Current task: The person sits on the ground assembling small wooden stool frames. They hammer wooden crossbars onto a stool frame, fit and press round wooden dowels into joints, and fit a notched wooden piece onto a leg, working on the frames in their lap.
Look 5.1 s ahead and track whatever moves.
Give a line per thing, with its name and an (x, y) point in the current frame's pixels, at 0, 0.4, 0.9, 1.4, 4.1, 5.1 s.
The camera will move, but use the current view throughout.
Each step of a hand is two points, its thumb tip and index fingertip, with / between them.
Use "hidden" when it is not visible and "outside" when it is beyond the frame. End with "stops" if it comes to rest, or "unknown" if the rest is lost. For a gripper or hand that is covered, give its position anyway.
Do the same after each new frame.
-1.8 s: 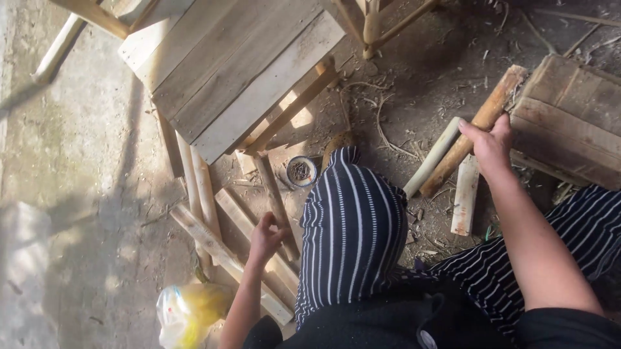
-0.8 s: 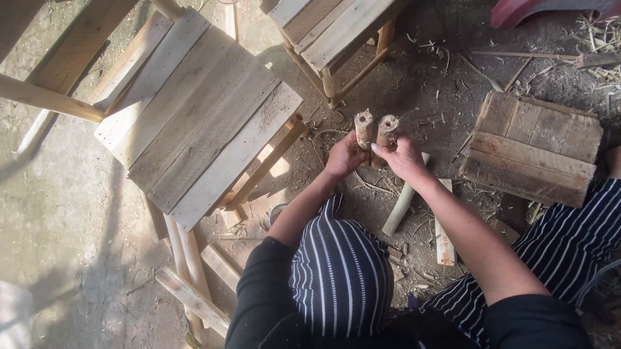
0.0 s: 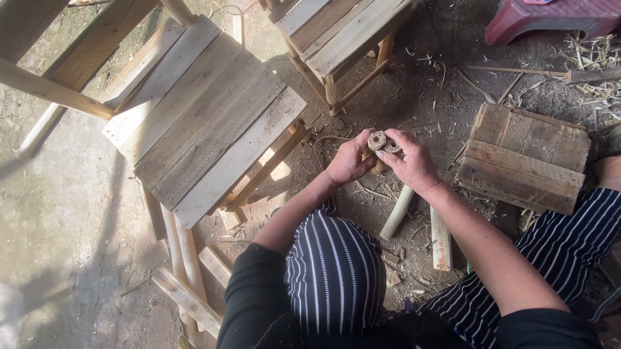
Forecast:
light tan wooden dowel with end hole: (375, 146) (376, 146) (375, 147) (376, 146) (394, 143) (430, 172)
orange-brown wooden dowel with end hole: (386, 154) (386, 155) (386, 156) (388, 155) (410, 152) (435, 189)
left hand: (376, 161)/(379, 131) (376, 160)/(380, 134) (377, 159)/(380, 137) (380, 160)/(379, 143) (276, 300)/(267, 305) (298, 239)/(304, 223)
right hand: (378, 154)/(383, 134) (377, 154)/(384, 135) (378, 154)/(385, 134) (378, 154)/(385, 134) (417, 135)/(418, 140) (449, 172)/(458, 156)

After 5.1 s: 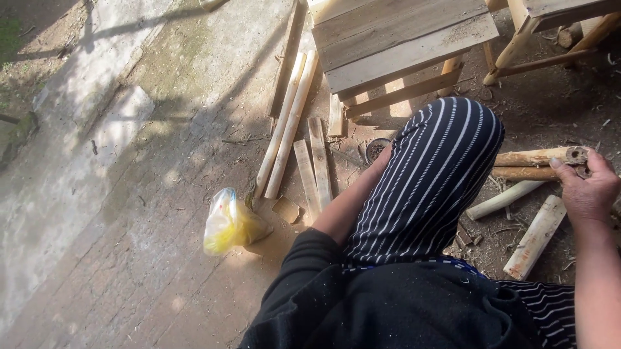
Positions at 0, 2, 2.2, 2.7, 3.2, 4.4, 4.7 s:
light tan wooden dowel with end hole: (540, 157) (534, 147) (533, 147) (529, 146) (527, 150) (585, 153) (606, 148)
orange-brown wooden dowel with end hole: (534, 174) (530, 163) (527, 163) (522, 163) (526, 166) (584, 171) (595, 170)
flat pale wooden slat: (310, 194) (317, 185) (311, 186) (314, 193) (312, 192) (302, 180) (302, 180)
flat tan wooden slat: (321, 170) (326, 174) (318, 177) (322, 179) (322, 183) (328, 136) (328, 136)
left hand: (390, 154)/(395, 153) (347, 230)/(332, 221) (331, 225)/(320, 217) (333, 221)/(328, 221) (333, 239)/(319, 241) (505, 109)/(502, 100) (474, 131)/(491, 135)
right hand: (558, 164)/(578, 152) (543, 151)/(543, 149) (542, 149)/(541, 152) (537, 155)/(556, 136) (537, 156)/(558, 140) (607, 150)/outside outside

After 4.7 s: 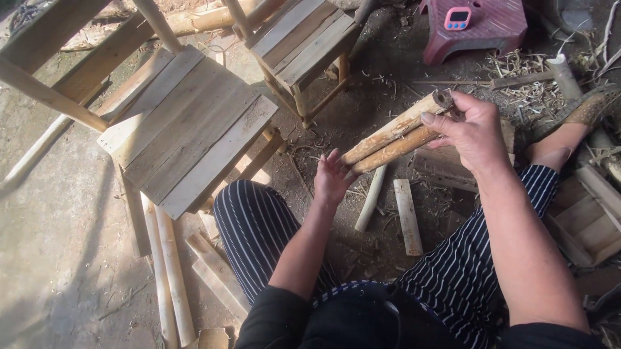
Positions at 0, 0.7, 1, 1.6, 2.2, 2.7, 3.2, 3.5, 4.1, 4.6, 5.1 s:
light tan wooden dowel with end hole: (396, 128) (403, 127) (371, 144) (349, 144) (349, 140) stops
orange-brown wooden dowel with end hole: (402, 145) (407, 147) (379, 158) (356, 151) (360, 138) stops
left hand: (323, 156)/(337, 151) (338, 170)/(353, 167) (340, 167)/(342, 171) (350, 159)/(344, 135) (357, 151)/(353, 136) stops
right hand: (423, 115)/(433, 98) (436, 106)/(437, 93) (376, 135)/(383, 113) (346, 149)/(348, 130) (350, 149)/(353, 124) (353, 148)/(354, 129) stops

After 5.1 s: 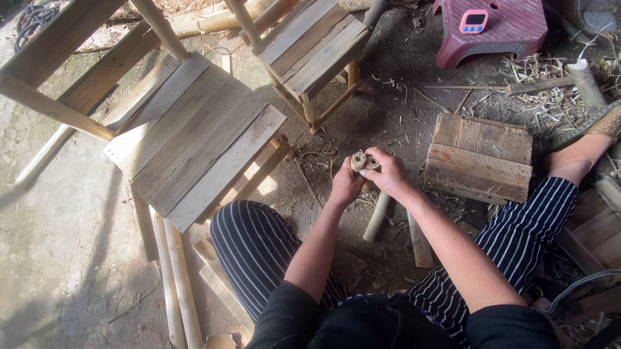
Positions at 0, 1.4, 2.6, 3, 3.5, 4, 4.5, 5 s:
light tan wooden dowel with end hole: (358, 163) (363, 180) (368, 193) (369, 196) (345, 176) (357, 181) (358, 187) (357, 190)
orange-brown wooden dowel with end hole: (372, 166) (359, 208) (324, 221) stops
claw hammer with black grip: hidden hidden (524, 318) (524, 318) (521, 326) (582, 321) (461, 224) (443, 233)
left hand: (368, 175)/(360, 162) (366, 189)/(369, 175) (375, 206)/(369, 193) (372, 211)/(370, 194) (365, 182)/(355, 177) (373, 186)/(364, 177) (367, 196)/(366, 178) (375, 202)/(374, 186)
right hand: (363, 175)/(364, 156) (401, 198)/(400, 204) outside (533, 329)/(534, 329) (511, 322)/(517, 327) (583, 303)/(595, 302) (455, 239)/(456, 204) (439, 247)/(440, 213)

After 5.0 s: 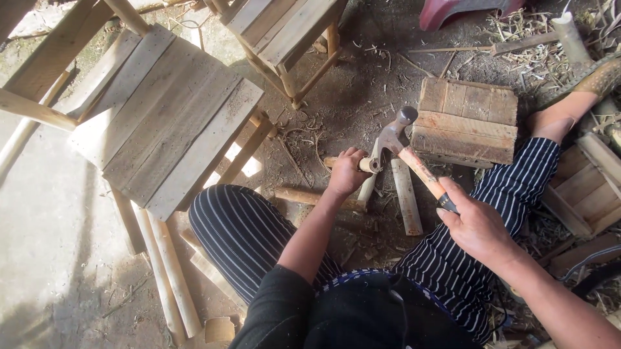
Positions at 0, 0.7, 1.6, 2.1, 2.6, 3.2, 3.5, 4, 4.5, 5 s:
light tan wooden dowel with end hole: (351, 164) (351, 165) (348, 163) (349, 167) (347, 164) (343, 168) (343, 167) (342, 165) (340, 166) (334, 166)
claw hammer with black grip: (443, 199) (444, 208) (430, 203) (435, 198) (426, 206) (426, 205) (427, 206) (421, 208) stops
left hand: (370, 175)/(367, 158) (375, 173)/(369, 161) (372, 172)/(365, 163) (374, 178)/(367, 170) (370, 167)/(364, 162) (364, 169)/(358, 165) (364, 169)/(357, 165) (366, 167)/(358, 162) (361, 166)/(355, 163) (355, 169)/(349, 168)
right hand: (439, 213)/(438, 179) (443, 222)/(438, 188) (426, 223)/(418, 186) (430, 214)/(424, 181) (420, 220)/(416, 185) (423, 212)/(415, 191) (422, 213)/(416, 193) (415, 218)/(408, 191) (422, 213)/(413, 192) (420, 215)/(409, 196)

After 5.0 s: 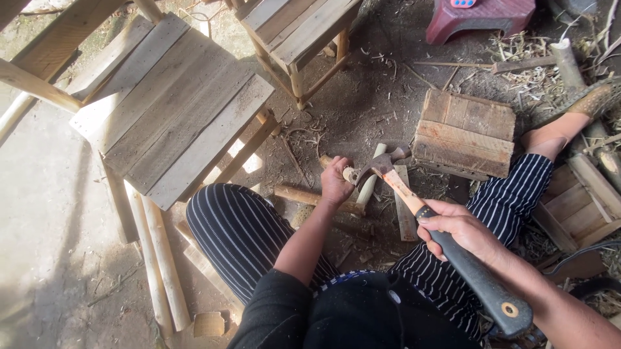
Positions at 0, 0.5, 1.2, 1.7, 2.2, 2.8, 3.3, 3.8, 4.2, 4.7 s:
light tan wooden dowel with end hole: (339, 169) (331, 174) (334, 175) (331, 178) (343, 174) (345, 168) (338, 167) (325, 172) (326, 166) (330, 164)
claw hammer with black grip: (427, 215) (414, 213) (414, 215) (409, 220) (421, 221) (435, 197) (411, 203) (397, 222) (391, 204) (404, 213)
left hand: (358, 173)/(353, 171) (349, 175)/(345, 170) (345, 176)/(345, 172) (342, 173)/(343, 170) (353, 175)/(348, 169) (364, 178)/(360, 166) (358, 170)/(354, 161) (335, 165)/(329, 161) (342, 163)/(332, 144) (347, 164)/(336, 147)
right hand: (424, 222)/(413, 203) (416, 218)/(399, 202) (419, 218)/(397, 206) (416, 219)/(393, 208) (424, 222)/(402, 207) (429, 207)/(421, 184) (399, 213)/(399, 181) (390, 227)/(387, 205) (385, 212)/(387, 189) (399, 214)/(401, 203)

